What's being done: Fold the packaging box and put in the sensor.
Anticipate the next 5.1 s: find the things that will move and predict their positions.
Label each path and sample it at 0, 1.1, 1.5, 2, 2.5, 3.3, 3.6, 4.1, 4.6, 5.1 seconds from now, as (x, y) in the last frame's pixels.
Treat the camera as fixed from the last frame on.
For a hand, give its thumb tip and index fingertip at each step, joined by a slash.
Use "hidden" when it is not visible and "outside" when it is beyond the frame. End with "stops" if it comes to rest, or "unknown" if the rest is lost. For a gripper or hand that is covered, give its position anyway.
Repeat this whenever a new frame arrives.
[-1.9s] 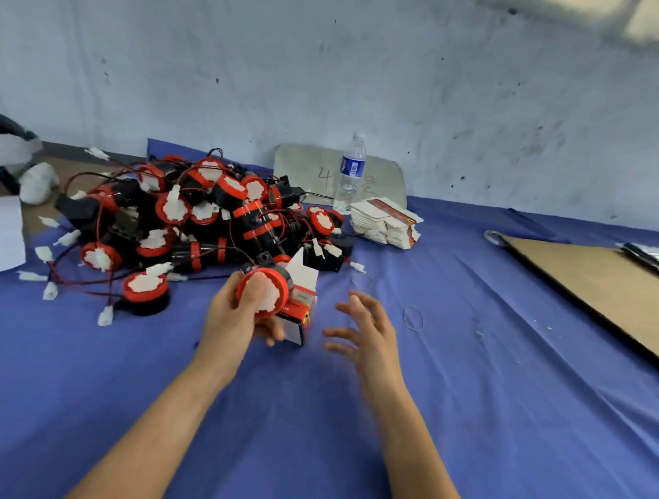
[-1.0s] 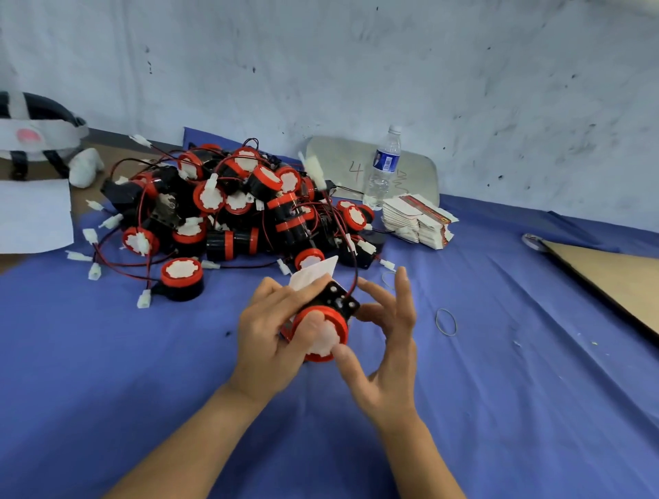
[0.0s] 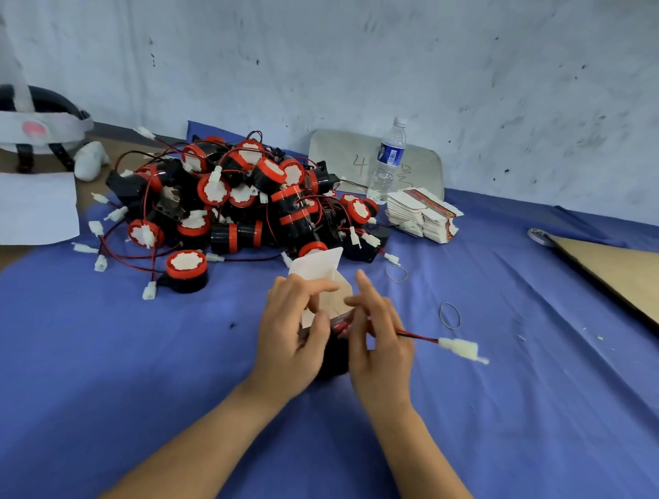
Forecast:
red and black round sensor with wire: (333, 352) (317, 295) (319, 297) (365, 289) (345, 311) (348, 316) (347, 315) (345, 309) stops
red and white packaging box: (323, 296) (332, 309) (324, 319) (323, 303) (348, 314) (359, 323) (359, 322) (358, 314) stops
left hand: (321, 305)/(336, 286) (344, 305)/(301, 280) (332, 305)/(303, 287) (330, 313)/(295, 240) (350, 325)/(329, 252) (351, 336)/(359, 318) (352, 333)/(357, 313) (348, 324)/(351, 308) (346, 322)/(353, 305) (343, 326)/(350, 308)
right hand: (361, 311)/(358, 272) (326, 315)/(383, 268) (315, 321)/(361, 274) (363, 303)/(387, 279) (337, 312)/(344, 303) (395, 292)/(398, 278) (388, 298)/(387, 286) (383, 319)/(374, 320) (393, 308)/(381, 289) (390, 299)/(373, 299)

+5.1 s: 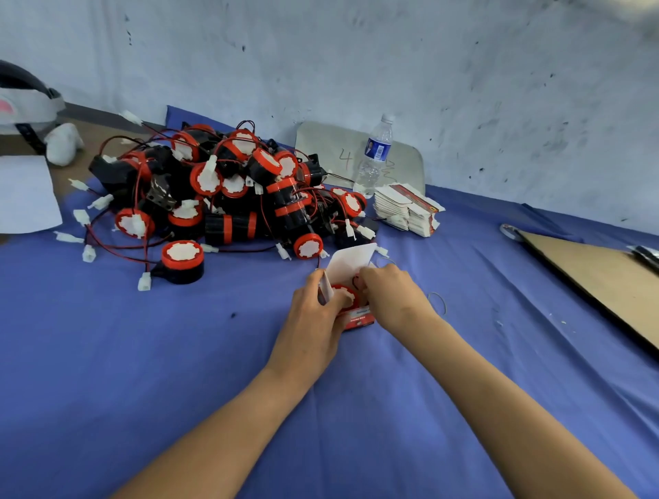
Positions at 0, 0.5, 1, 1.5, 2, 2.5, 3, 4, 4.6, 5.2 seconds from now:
left hand: (342, 315)/(349, 298) (344, 313)/(355, 296) (344, 312)/(358, 290) (342, 312)/(335, 265) (341, 311)/(346, 285) (341, 312)/(357, 292) (328, 327)/(345, 297) (367, 324)/(364, 303) (356, 310)/(355, 291) (348, 306)/(366, 296)
right hand: (386, 289)/(369, 289) (361, 296)/(355, 291) (377, 293)/(371, 293) (377, 302)/(380, 282) (372, 316)/(364, 284) (364, 304)/(367, 257) (364, 297)/(359, 271) (380, 296)/(360, 287) (363, 304)/(352, 298) (362, 308)/(362, 281)

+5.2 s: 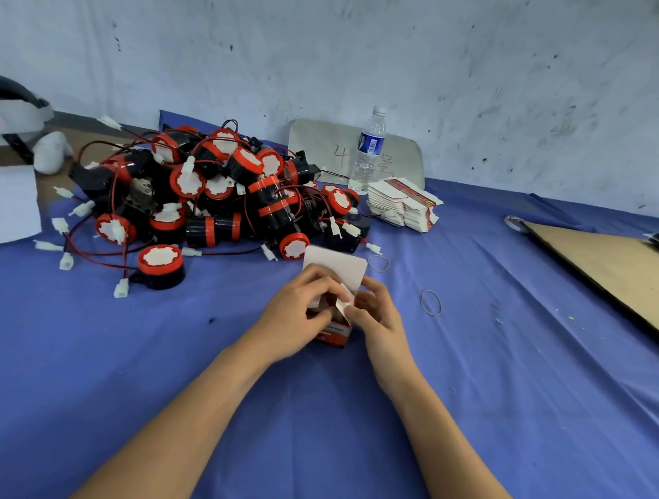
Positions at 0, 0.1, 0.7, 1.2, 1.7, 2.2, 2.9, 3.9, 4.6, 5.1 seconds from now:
red and white packaging box: (334, 311) (335, 313) (341, 326) (343, 328) (360, 321) (361, 319) (348, 314) (349, 317) (343, 311) (353, 329)
left hand: (331, 308)/(348, 297) (335, 309)/(349, 293) (325, 314)/(361, 276) (326, 314)/(337, 278) (367, 340)/(361, 317) (367, 343)/(367, 320) (324, 295)/(333, 288) (324, 299)/(346, 281) (327, 310)/(342, 282) (357, 357)/(352, 297)
right hand: (345, 310)/(346, 281) (346, 308)/(340, 287) (339, 310)/(337, 289) (339, 310)/(333, 288) (361, 310)/(360, 286) (370, 294)/(366, 281) (351, 315)/(349, 305) (339, 315)/(343, 305) (346, 328)/(332, 305) (374, 319)/(362, 314)

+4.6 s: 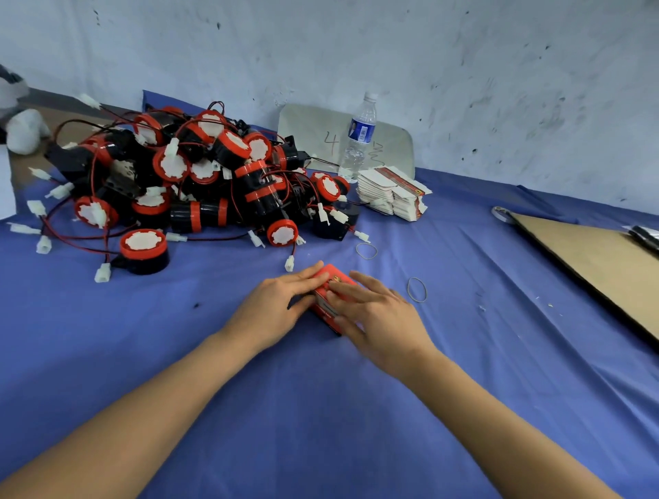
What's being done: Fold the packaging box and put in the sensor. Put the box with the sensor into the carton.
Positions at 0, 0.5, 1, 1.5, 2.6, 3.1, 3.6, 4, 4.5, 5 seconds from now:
red and white packaging box: (329, 297) (339, 315) (349, 334) (643, 453) hidden hidden hidden hidden hidden hidden
stack of flat packaging boxes: (392, 192) (392, 192) (392, 192) (392, 192) hidden hidden (396, 180) (395, 225) (355, 290) (358, 291)
left hand: (313, 296)/(329, 269) (342, 342)/(339, 283) (369, 367)/(351, 323) (355, 347)/(364, 301) (318, 252)/(339, 273) (319, 253)/(339, 270) (320, 258)/(340, 272) (316, 248)/(323, 235) (322, 262)/(322, 238) (345, 275)/(355, 264)
right hand: (332, 314)/(318, 291) (359, 305)/(348, 300) (370, 298)/(363, 313) outside unknown

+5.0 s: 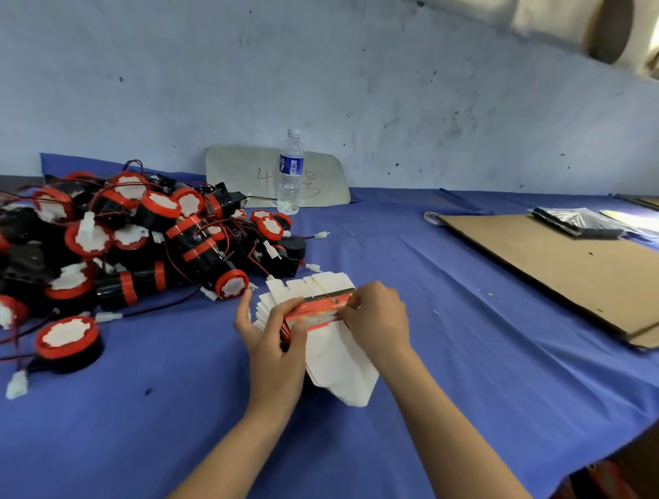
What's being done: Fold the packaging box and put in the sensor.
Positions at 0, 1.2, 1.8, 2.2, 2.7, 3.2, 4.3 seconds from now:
stack of flat packaging boxes: (321, 331) (342, 340) (346, 325) (372, 306) (418, 344) stops
red and white packaging box: hidden hidden hidden (366, 283) (366, 241) (268, 300) (180, 310)
left hand: (305, 317)/(312, 305) (311, 337)/(335, 315) (345, 319)/(339, 297) (394, 322)/(365, 272) (341, 239)/(340, 247) (242, 294)/(272, 289) (184, 331)/(201, 313)
right hand: (355, 309)/(360, 318) (362, 270)/(373, 281) (366, 295)/(369, 293) (399, 265)/(394, 251) (414, 243)/(410, 246) (251, 354)/(304, 260) (357, 294)/(379, 261)

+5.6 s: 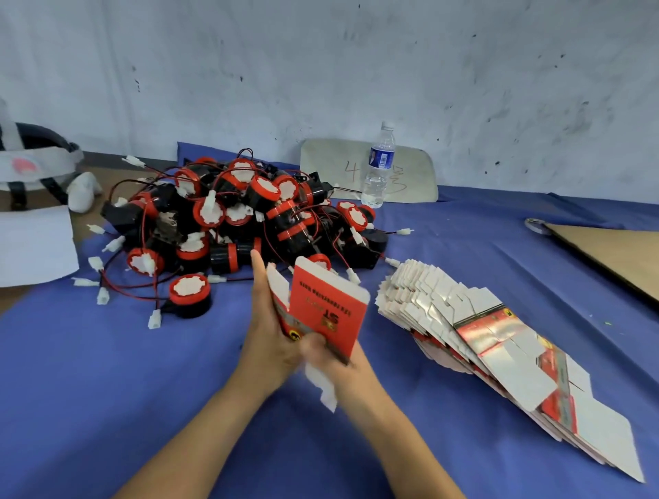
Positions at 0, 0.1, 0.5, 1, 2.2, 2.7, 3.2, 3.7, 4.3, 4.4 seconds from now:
red and white packaging box: (317, 319) (335, 317) (319, 310) (350, 298) (342, 336) (340, 343) (344, 335) (334, 346) (343, 328) (340, 329)
left hand: (337, 326)/(257, 245) (334, 317)/(261, 246) (293, 287)/(298, 261) (295, 291)/(310, 271) (347, 343)/(341, 283) (348, 330)/(346, 333) (348, 333)/(341, 280) (329, 328)/(341, 327) (369, 373)/(323, 262) (364, 371)/(326, 266)
right hand: (294, 338)/(284, 336) (329, 308)/(321, 299) (368, 297)/(362, 260) (349, 311)/(375, 268) (346, 302)/(348, 261) (345, 313)/(350, 261) (349, 308)/(341, 290) (332, 313)/(325, 276) (350, 331)/(341, 279) (343, 325)/(335, 280)

